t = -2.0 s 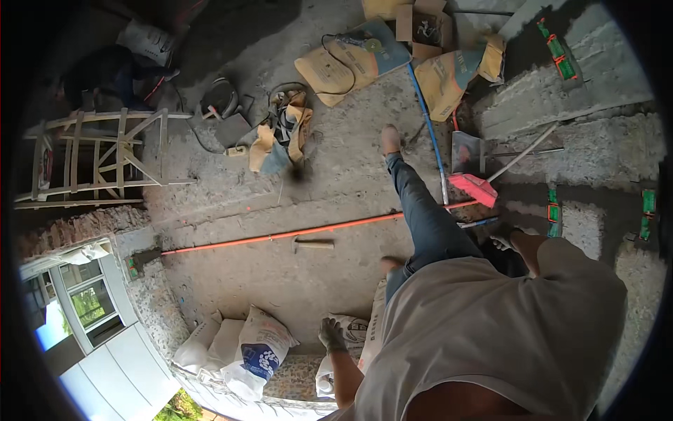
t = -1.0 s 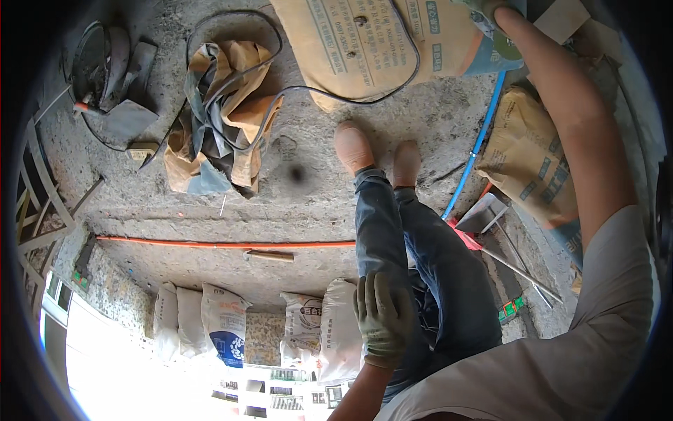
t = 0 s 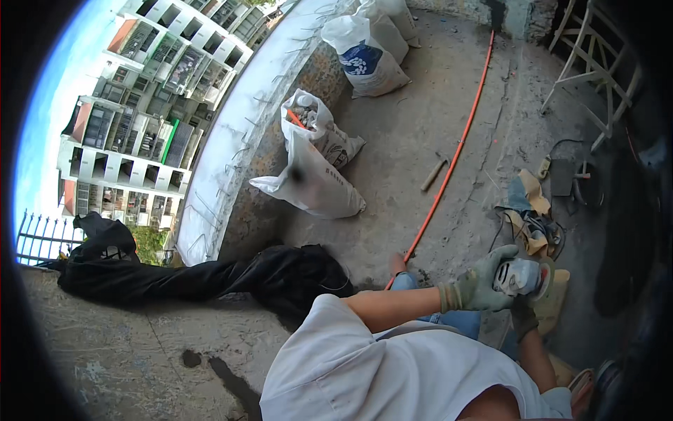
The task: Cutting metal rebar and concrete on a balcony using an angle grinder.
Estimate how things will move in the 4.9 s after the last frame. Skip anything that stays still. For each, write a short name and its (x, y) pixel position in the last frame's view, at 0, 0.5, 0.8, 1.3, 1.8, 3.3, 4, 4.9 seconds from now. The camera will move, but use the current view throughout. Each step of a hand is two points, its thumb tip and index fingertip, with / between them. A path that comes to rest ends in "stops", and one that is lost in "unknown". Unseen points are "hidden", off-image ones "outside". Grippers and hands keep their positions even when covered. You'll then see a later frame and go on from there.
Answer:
corded angle grinder: (520, 282) (316, 181) (258, 187) (226, 186) (239, 154) (250, 167) stops
left hand: (505, 293)/(510, 249) (317, 177)/(331, 168) (258, 185)/(267, 179) (228, 180)/(234, 179) (238, 147)/(243, 151) (252, 160)/(255, 164) stops
right hand: (517, 280)/(513, 268) (329, 222)/(331, 207) (267, 205)/(277, 202) (238, 191)/(251, 195) (250, 162)/(262, 162) (254, 173)/(261, 170) stops

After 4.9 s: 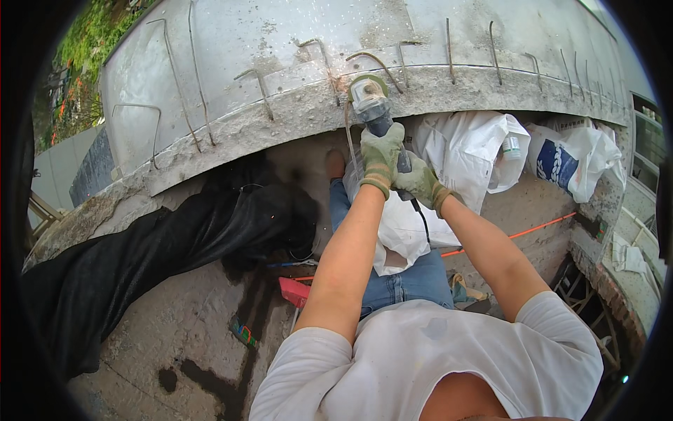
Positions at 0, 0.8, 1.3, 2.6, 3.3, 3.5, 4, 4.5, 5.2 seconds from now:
corded angle grinder: (382, 131) (380, 129) (418, 143) (515, 238) (537, 252) (517, 258) (465, 299) (480, 302) (489, 272)
short bent rebar piece: (349, 133) (349, 133) (349, 133) (365, 162) hidden hidden hidden hidden hidden
left hand: (398, 126)/(392, 128) (395, 126)/(390, 128) (430, 145)/(421, 143) (357, 152)/(356, 156) (333, 317)/(337, 313) (360, 324)/(364, 318) (387, 338)/(391, 335) (369, 329)/(367, 318) (339, 264)/(341, 249)
right hand: (387, 177)/(392, 165) (385, 178)/(390, 165) (416, 200)/(416, 181) (491, 275)/(495, 263) (523, 275)/(522, 263) (511, 277)/(508, 264) (474, 310)/(470, 296) (479, 321)/(479, 309) (471, 302)/(473, 292)

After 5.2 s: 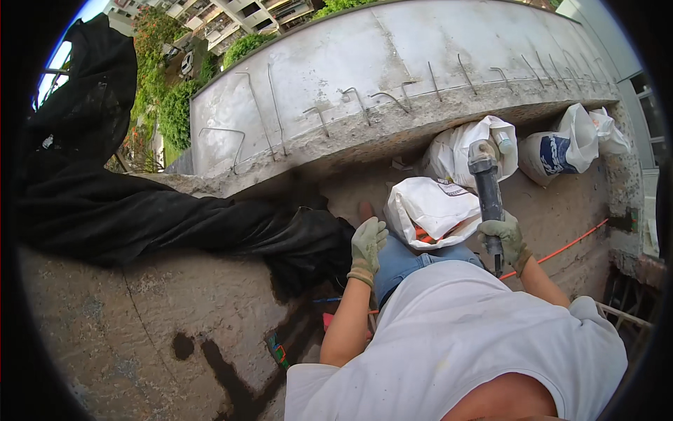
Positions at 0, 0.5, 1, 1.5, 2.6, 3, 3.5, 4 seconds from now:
corded angle grinder: (488, 195) (388, 181) (395, 188) (395, 123) (393, 118) (391, 117) (389, 113) (387, 113)
left hand: (374, 222)/(377, 220) (403, 187)/(400, 189) (409, 192)/(407, 192) (405, 126)/(400, 126) (402, 118)/(397, 121) (401, 118)/(396, 120) (397, 117)/(395, 119) (395, 116)/(393, 117)
right hand: (483, 226)/(485, 223) (378, 225)/(385, 212) (381, 230)/(391, 213) (383, 149)/(390, 148) (383, 139)/(391, 138) (383, 140)/(392, 138) (377, 136)/(389, 134) (376, 136)/(388, 133)

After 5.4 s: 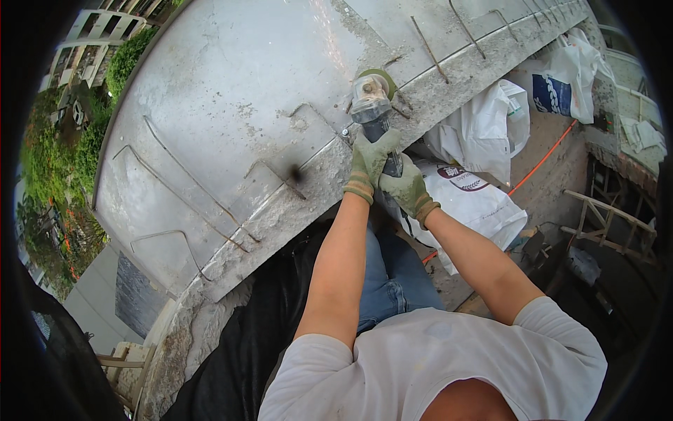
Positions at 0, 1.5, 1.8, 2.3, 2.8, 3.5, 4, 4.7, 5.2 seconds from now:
corded angle grinder: (377, 125) (385, 129) (421, 152) (437, 228) (429, 291) (412, 303) (394, 302) (409, 321) (405, 334)
right hand: (378, 174)/(386, 158) (377, 180)/(389, 159) (407, 206)/(421, 183) (434, 288)/(440, 259) (442, 335)/(437, 305) (429, 344)/(413, 319) (418, 353)/(400, 327) (428, 353)/(409, 327) (428, 357)/(409, 333)

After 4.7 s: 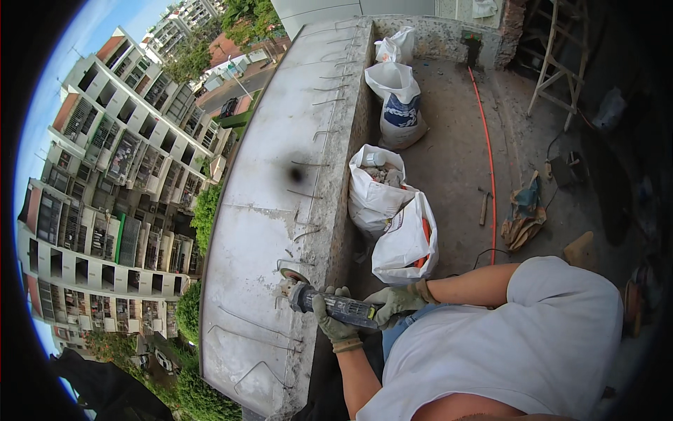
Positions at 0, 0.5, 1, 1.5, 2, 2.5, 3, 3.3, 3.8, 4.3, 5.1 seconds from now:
corded angle grinder: (326, 302) (334, 313) (331, 314) (330, 316) (329, 315) (309, 316) (261, 331) (244, 327) (227, 316) (221, 300) (221, 297)
left hand: (315, 299)/(324, 290) (319, 308)/(325, 299) (318, 311)/(323, 302) (317, 311)/(322, 303) (322, 310)/(323, 301) (315, 311)/(313, 307) (262, 327)/(265, 319) (242, 328)/(248, 315) (226, 312)/(231, 308) (235, 299)/(231, 305) (216, 335)/(219, 334)
right hand: (379, 324)/(361, 318) (385, 328)/(367, 322) (385, 329)/(367, 322) (385, 330)/(368, 326) (385, 328)/(371, 326) (348, 334)/(343, 318) (280, 346)/(277, 339) (258, 344)/(257, 339) (238, 328)/(240, 323) (219, 313)/(223, 308) (222, 304)/(224, 298)

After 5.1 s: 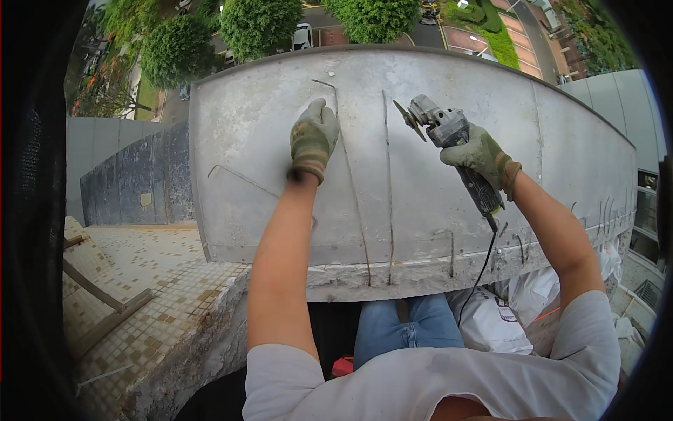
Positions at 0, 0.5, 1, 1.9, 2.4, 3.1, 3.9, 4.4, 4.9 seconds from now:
corded angle grinder: (457, 147) (434, 122) (394, 111) (386, 112) (386, 113) (386, 112) (381, 112) (385, 112) (386, 114)
left hand: (328, 111)/(327, 109) (351, 157)/(343, 157) (347, 144)/(353, 148) stops
right hand: (446, 156)/(450, 148) (425, 128)/(428, 124) (383, 121)/(390, 117) (375, 121)/(382, 119) (373, 121)/(380, 118) (376, 120)/(382, 117) (371, 119)/(379, 118) (375, 121)/(379, 118) (376, 122)/(385, 121)

